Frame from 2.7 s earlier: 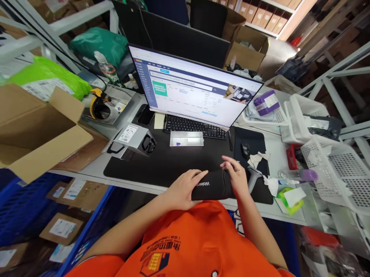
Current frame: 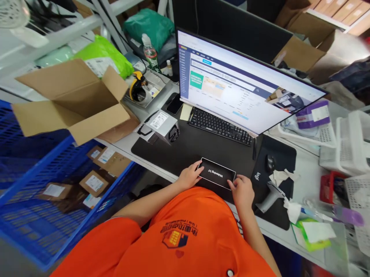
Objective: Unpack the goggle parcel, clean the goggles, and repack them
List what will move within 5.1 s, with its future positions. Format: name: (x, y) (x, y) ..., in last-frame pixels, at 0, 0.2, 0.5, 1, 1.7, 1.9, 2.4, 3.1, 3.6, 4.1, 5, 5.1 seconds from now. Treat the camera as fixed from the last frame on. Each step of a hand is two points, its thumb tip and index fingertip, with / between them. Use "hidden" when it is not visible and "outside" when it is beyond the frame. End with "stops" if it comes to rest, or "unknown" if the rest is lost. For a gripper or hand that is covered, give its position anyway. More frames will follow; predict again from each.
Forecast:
black zippered goggle case: (217, 174) (213, 174) (213, 174) (219, 172) (230, 184) (225, 187) hidden hidden hidden hidden hidden hidden
white inner box tray: (216, 176) (212, 177) (212, 177) (218, 175) (228, 187) (224, 190) hidden hidden hidden hidden hidden hidden
silver goggle box: (164, 126) (164, 126) (162, 125) (181, 141) (195, 153) (193, 158) (212, 173) (193, 151) (201, 159) (203, 164) (209, 170) (209, 170)
left hand: (199, 178)/(203, 169) (196, 163)/(190, 152) (174, 135)/(147, 118) (166, 135)/(164, 137) (181, 143)/(183, 145) (181, 149)/(180, 148) (200, 165)/(196, 163) (179, 149)/(184, 150) (187, 152)/(191, 150) (189, 154)/(192, 151) (196, 157)/(202, 160) (195, 158)/(201, 160)
right hand: (228, 178)/(231, 182) (221, 183)/(234, 166) (212, 184)/(225, 163) (225, 185)/(233, 168) (234, 199)/(243, 179) (232, 201)/(238, 180) (214, 190)/(228, 167) (249, 191)/(254, 184) (236, 165)/(229, 158) (230, 173)/(225, 161) (222, 181)/(225, 164) (219, 181)/(223, 165)

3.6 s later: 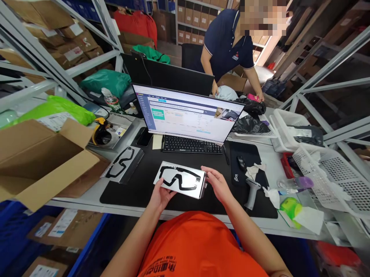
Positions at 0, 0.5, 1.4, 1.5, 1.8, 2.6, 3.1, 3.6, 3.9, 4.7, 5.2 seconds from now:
silver goggle box: (180, 180) (181, 182) (190, 187) (191, 187) (189, 193) (188, 190) (171, 174) (180, 171) (184, 173) (177, 169) (175, 167)
gray barcode scanner: (252, 192) (252, 192) (252, 192) (252, 192) (252, 192) (252, 192) (244, 195) (234, 199) (228, 201) (219, 194) (222, 195)
left hand: (165, 178)/(168, 174) (166, 179)/(170, 175) (174, 180)/(182, 181) (174, 181)/(180, 181) (177, 188)/(184, 186) (182, 194)/(191, 192) (179, 188)/(161, 176) (184, 182)/(168, 170) (183, 181)/(175, 173) (179, 178)/(168, 172) (183, 180)/(165, 172)
right hand: (206, 173)/(202, 169) (205, 182)/(199, 173) (201, 192)/(200, 175) (198, 193)/(198, 177) (196, 198)/(195, 187) (203, 200)/(202, 188) unknown

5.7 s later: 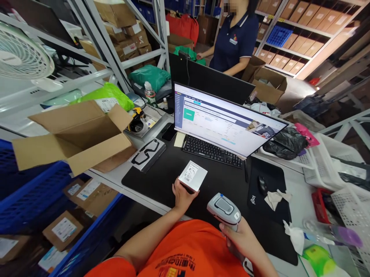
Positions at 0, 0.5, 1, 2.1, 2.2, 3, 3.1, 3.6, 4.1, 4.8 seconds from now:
silver goggle box: (147, 155) (151, 151) (158, 160) (169, 196) (170, 195) (173, 197) (172, 197) (170, 193) (153, 159) (157, 160)
gray barcode scanner: (226, 216) (222, 222) (226, 225) hidden hidden (246, 246) (246, 247) (244, 228) (259, 228) (269, 230)
left hand: (196, 190)/(179, 176) (156, 164)/(144, 151) (157, 159)/(152, 159) (151, 211)/(158, 172) (153, 209)/(160, 172) (156, 213)/(163, 175) (156, 213)/(163, 176) (155, 211)/(160, 174) (155, 179)/(131, 154) (167, 172)/(150, 163)
right hand: (218, 222)/(214, 213) (218, 234)/(214, 217) (222, 236)/(218, 226) unknown

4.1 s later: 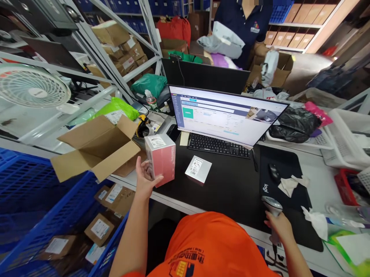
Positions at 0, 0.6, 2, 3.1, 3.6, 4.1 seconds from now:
silver goggle box: (160, 158) (166, 158) hidden hidden hidden (170, 164)
gray barcode scanner: (273, 215) (286, 217) (288, 212) stops
left hand: (163, 176)/(139, 156) (175, 169)/(160, 163) unknown
right hand: (265, 209)/(268, 210) (279, 211)/(287, 220) (267, 170)/(273, 165) (268, 170)/(273, 166) (268, 170)/(275, 166) (247, 182)/(251, 175)

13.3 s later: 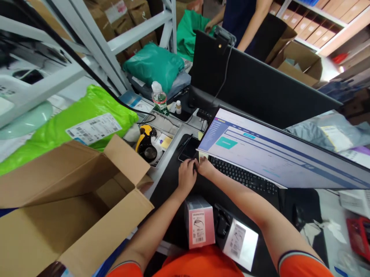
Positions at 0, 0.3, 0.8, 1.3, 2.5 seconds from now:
yellow sticker sheet: (203, 156) (202, 157) (203, 156) (199, 156) outside
left hand: (192, 170)/(193, 159) (190, 162)/(183, 150) (188, 165)/(179, 154) (190, 167)/(189, 164) outside
right hand: (195, 171)/(193, 164) (194, 172)/(193, 164) (196, 168)/(196, 161) (193, 168)/(195, 164) outside

